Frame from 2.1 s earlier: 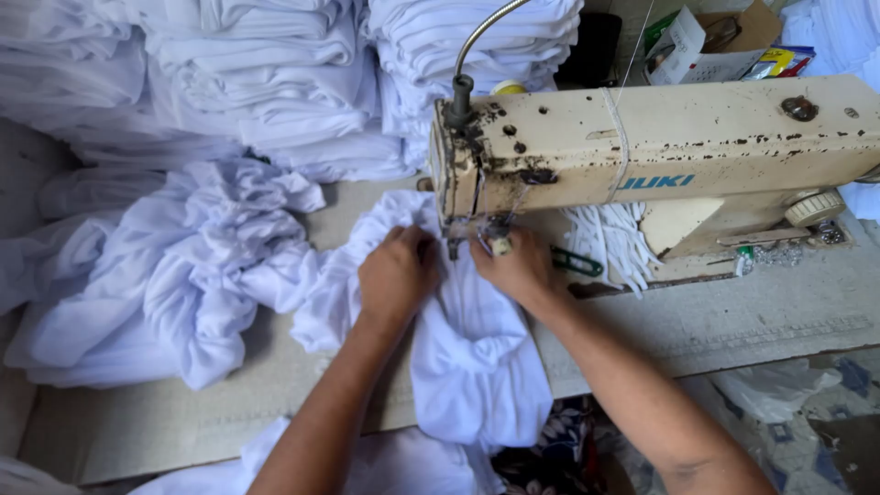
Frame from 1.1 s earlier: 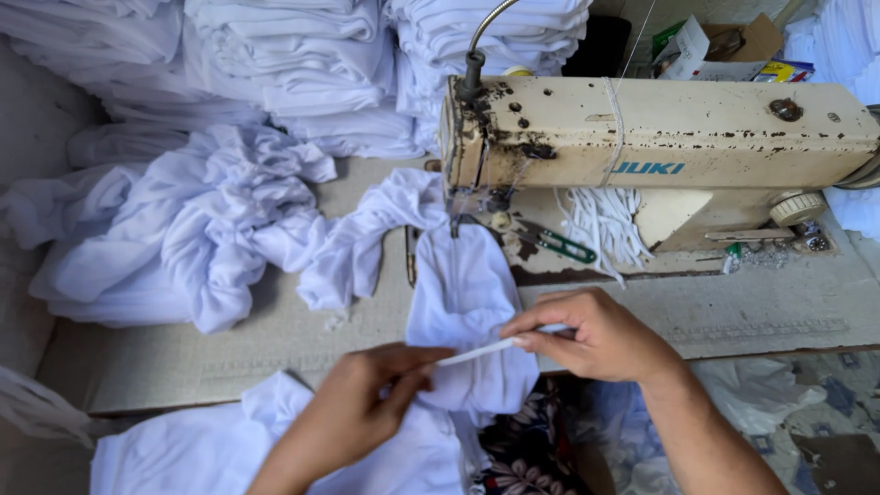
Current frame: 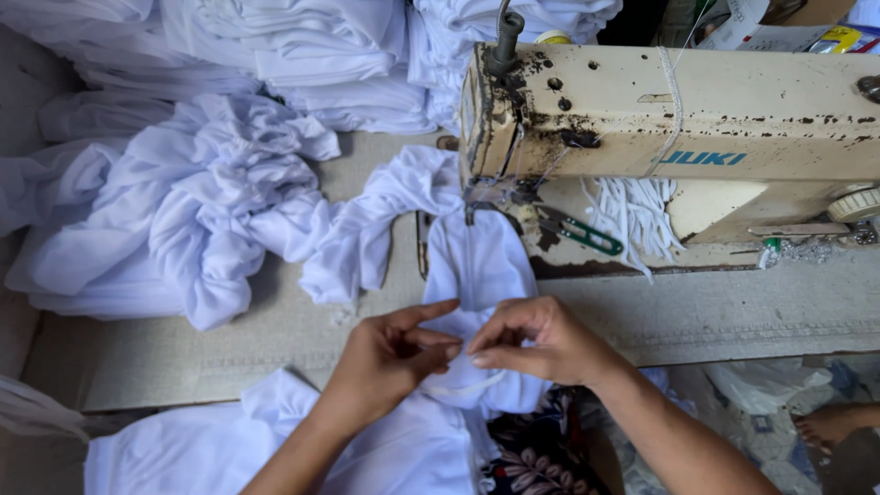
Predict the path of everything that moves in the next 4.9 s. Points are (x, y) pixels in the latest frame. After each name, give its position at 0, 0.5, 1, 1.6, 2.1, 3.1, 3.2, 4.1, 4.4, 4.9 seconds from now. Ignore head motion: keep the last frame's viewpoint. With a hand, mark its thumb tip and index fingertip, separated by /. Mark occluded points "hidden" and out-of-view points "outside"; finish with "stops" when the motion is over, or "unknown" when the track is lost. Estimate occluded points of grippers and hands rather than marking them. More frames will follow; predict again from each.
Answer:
white fabric garment piece: (478, 289) (478, 289) (478, 289) (478, 289) (481, 307) (499, 321) (499, 325) (435, 303) (430, 299) (454, 313)
white elastic strip: (467, 385) (464, 320) (474, 288) (478, 281) (473, 261) hidden hidden hidden hidden hidden
green thread snips: (583, 232) (583, 232) (583, 232) (583, 232) (583, 232) (583, 232) (583, 232) (527, 226) (509, 221) (597, 211)
left hand: (454, 356)/(457, 306) (457, 309)/(471, 286) (463, 240)/(462, 236) (463, 242)/(461, 230) (446, 244)/(462, 233) (511, 262)/(483, 214) (508, 267)/(485, 217) (462, 247)/(467, 235) (462, 244)/(474, 232) (451, 295)/(445, 290)
right hand: (476, 362)/(471, 352) (473, 316)/(475, 311) (477, 243)/(474, 239) (472, 241)/(471, 229) (498, 237)/(476, 236) (757, 259)/(748, 244) (769, 255)/(760, 238) (516, 234)/(526, 215) (495, 231)/(510, 225) (480, 344)/(479, 262)

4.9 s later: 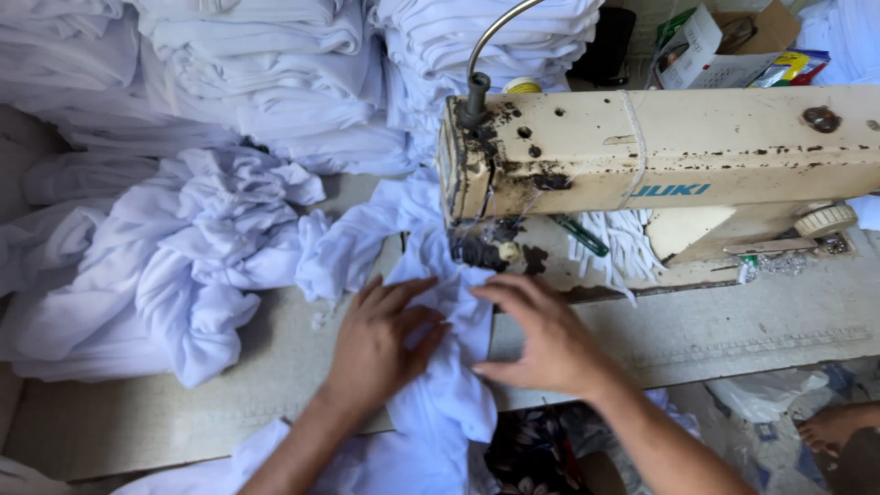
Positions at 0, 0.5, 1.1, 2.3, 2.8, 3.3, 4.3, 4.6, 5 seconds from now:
white fabric garment piece: (447, 351) (395, 325) (404, 331) (383, 313) (362, 304) (357, 320) (362, 317) (355, 307) (361, 286)
left hand: (444, 329)/(438, 324) (299, 358)/(345, 302) (480, 419)/(497, 378) (445, 326)/(462, 306) (419, 272)/(425, 273) (492, 352)/(478, 337) (442, 329)/(469, 305) (445, 312)/(460, 287) (415, 291)/(421, 283)
right hand: (476, 375)/(470, 293) (437, 396)/(451, 395) (497, 372)/(494, 375) (465, 379)/(461, 372) (460, 293)/(454, 292) (449, 418)/(480, 405) (467, 394)/(460, 389) (474, 369)/(463, 362) (460, 288)/(449, 284)

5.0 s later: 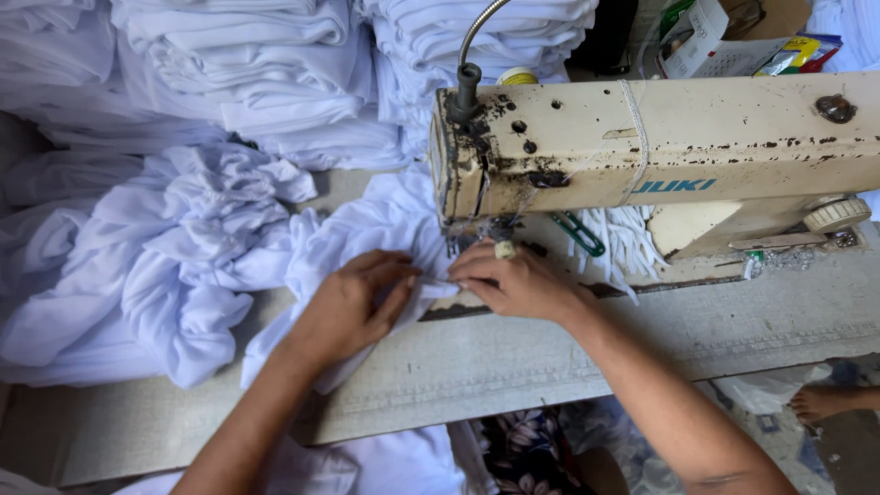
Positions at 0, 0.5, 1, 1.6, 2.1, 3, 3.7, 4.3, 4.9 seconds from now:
white fabric garment piece: (357, 282) (354, 318) (388, 341) (362, 307) (342, 284) (364, 310) (368, 314) (362, 307) (357, 241)
left hand: (412, 287)/(419, 279) (473, 306)/(460, 275) (472, 446)/(495, 407) (438, 333)/(463, 308) (425, 285)/(442, 268) (439, 336)/(469, 312) (443, 388)/(437, 385) (450, 335)/(466, 315) (411, 242)/(420, 228)
right hand: (459, 284)/(448, 280) (437, 417)/(443, 409) (492, 400)/(482, 347) (468, 405)/(463, 403) (463, 316)/(457, 319) (477, 405)/(468, 394) (474, 361)/(458, 369) (475, 375)/(465, 367) (400, 355)/(407, 275)

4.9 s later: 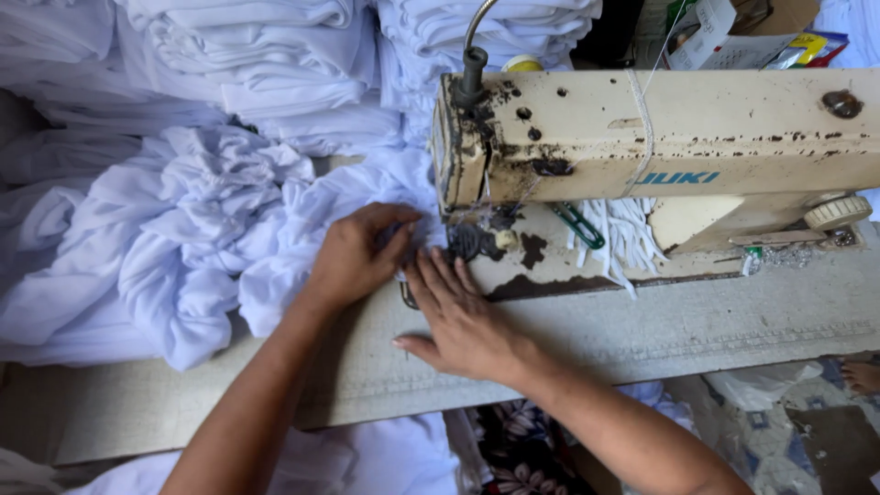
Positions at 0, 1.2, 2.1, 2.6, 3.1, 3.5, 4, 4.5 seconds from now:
white fabric garment piece: (357, 227) (348, 282) stops
white fabric garment piece: hidden (314, 475) (325, 482) outside outside outside outside outside
left hand: (410, 231)/(420, 218) (446, 486)/(438, 471) (318, 491)/(329, 485) outside outside outside outside outside/(495, 441)
right hand: (397, 344)/(405, 265) outside/(452, 467) (461, 448)/(469, 450) outside (413, 452)/(389, 453) outside/(529, 489) outside/(512, 490) (528, 469)/(509, 453)

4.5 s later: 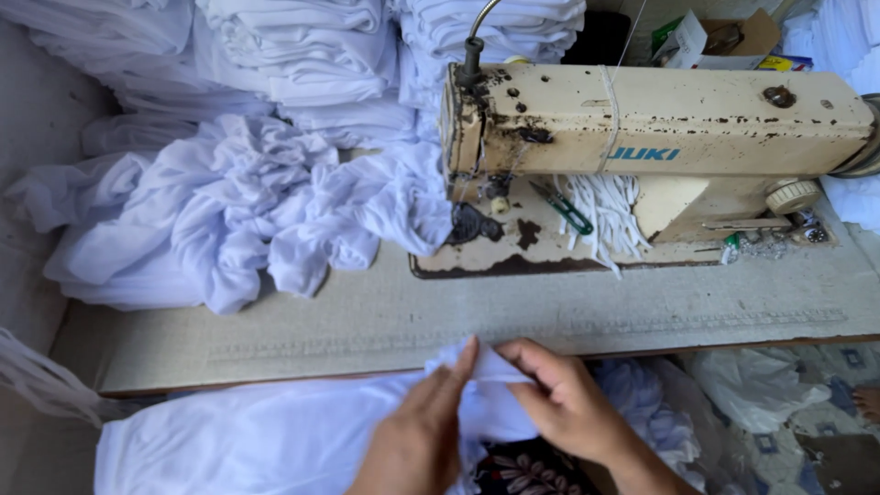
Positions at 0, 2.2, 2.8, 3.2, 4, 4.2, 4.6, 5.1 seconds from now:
white fabric garment piece: (357, 426) (463, 289) stops
white elastic strip: hidden (564, 206) (462, 339) (455, 315) (456, 354) (445, 358) (422, 347) (461, 252)
right hand: (506, 388)/(490, 377) (578, 212)/(577, 205) (464, 337)/(461, 331) (507, 314)/(500, 305) (516, 297)/(511, 292) (455, 326)/(446, 315) (443, 319)/(444, 306) (464, 241)/(463, 240)

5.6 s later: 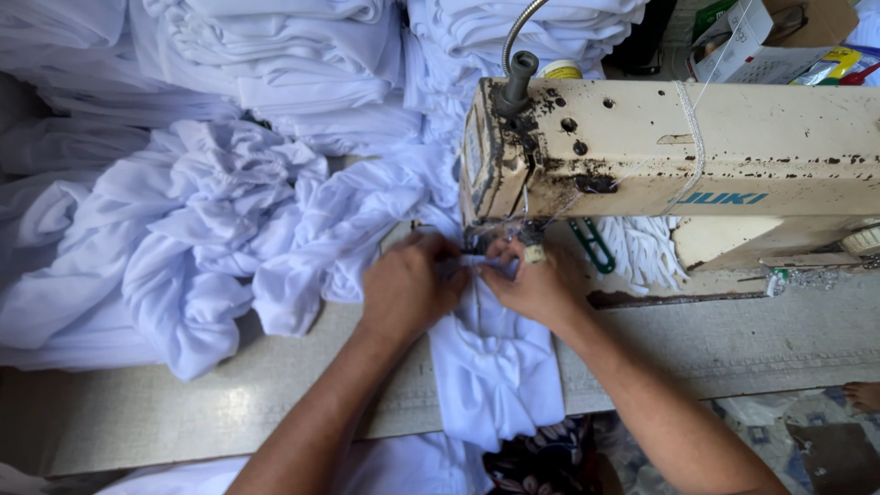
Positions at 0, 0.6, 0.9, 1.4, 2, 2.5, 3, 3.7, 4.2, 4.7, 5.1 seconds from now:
white fabric garment piece: (495, 357) (499, 351) (499, 350) (505, 349) (518, 358) (472, 356) (471, 358) (475, 362) (502, 365) (369, 342) (401, 353)
white elastic strip: (474, 282) (473, 298) (477, 299) (495, 290) hidden hidden hidden hidden hidden hidden hidden
green thread snips: (594, 245) (594, 245) (594, 245) (594, 245) (594, 245) (592, 231) (516, 253) (517, 243) (621, 261) stops
left hand: (459, 275)/(455, 264) (444, 283)/(467, 270) (446, 275)/(462, 263) (467, 281)/(471, 257) (516, 293)/(492, 243) (470, 282)/(471, 262) (475, 284)/(488, 271) (471, 283)/(487, 260) (492, 408)/(485, 339) (471, 330)/(474, 287) (495, 447)/(518, 407)
right hand: (480, 273)/(488, 260) (505, 272)/(484, 274) (503, 268)/(480, 266) (569, 269)/(568, 251) (771, 253)/(759, 253) (577, 225)/(590, 223) (508, 272)/(525, 259) (511, 249)/(534, 257) (527, 317)/(526, 293) (472, 421)/(479, 409) (513, 384)/(512, 373)

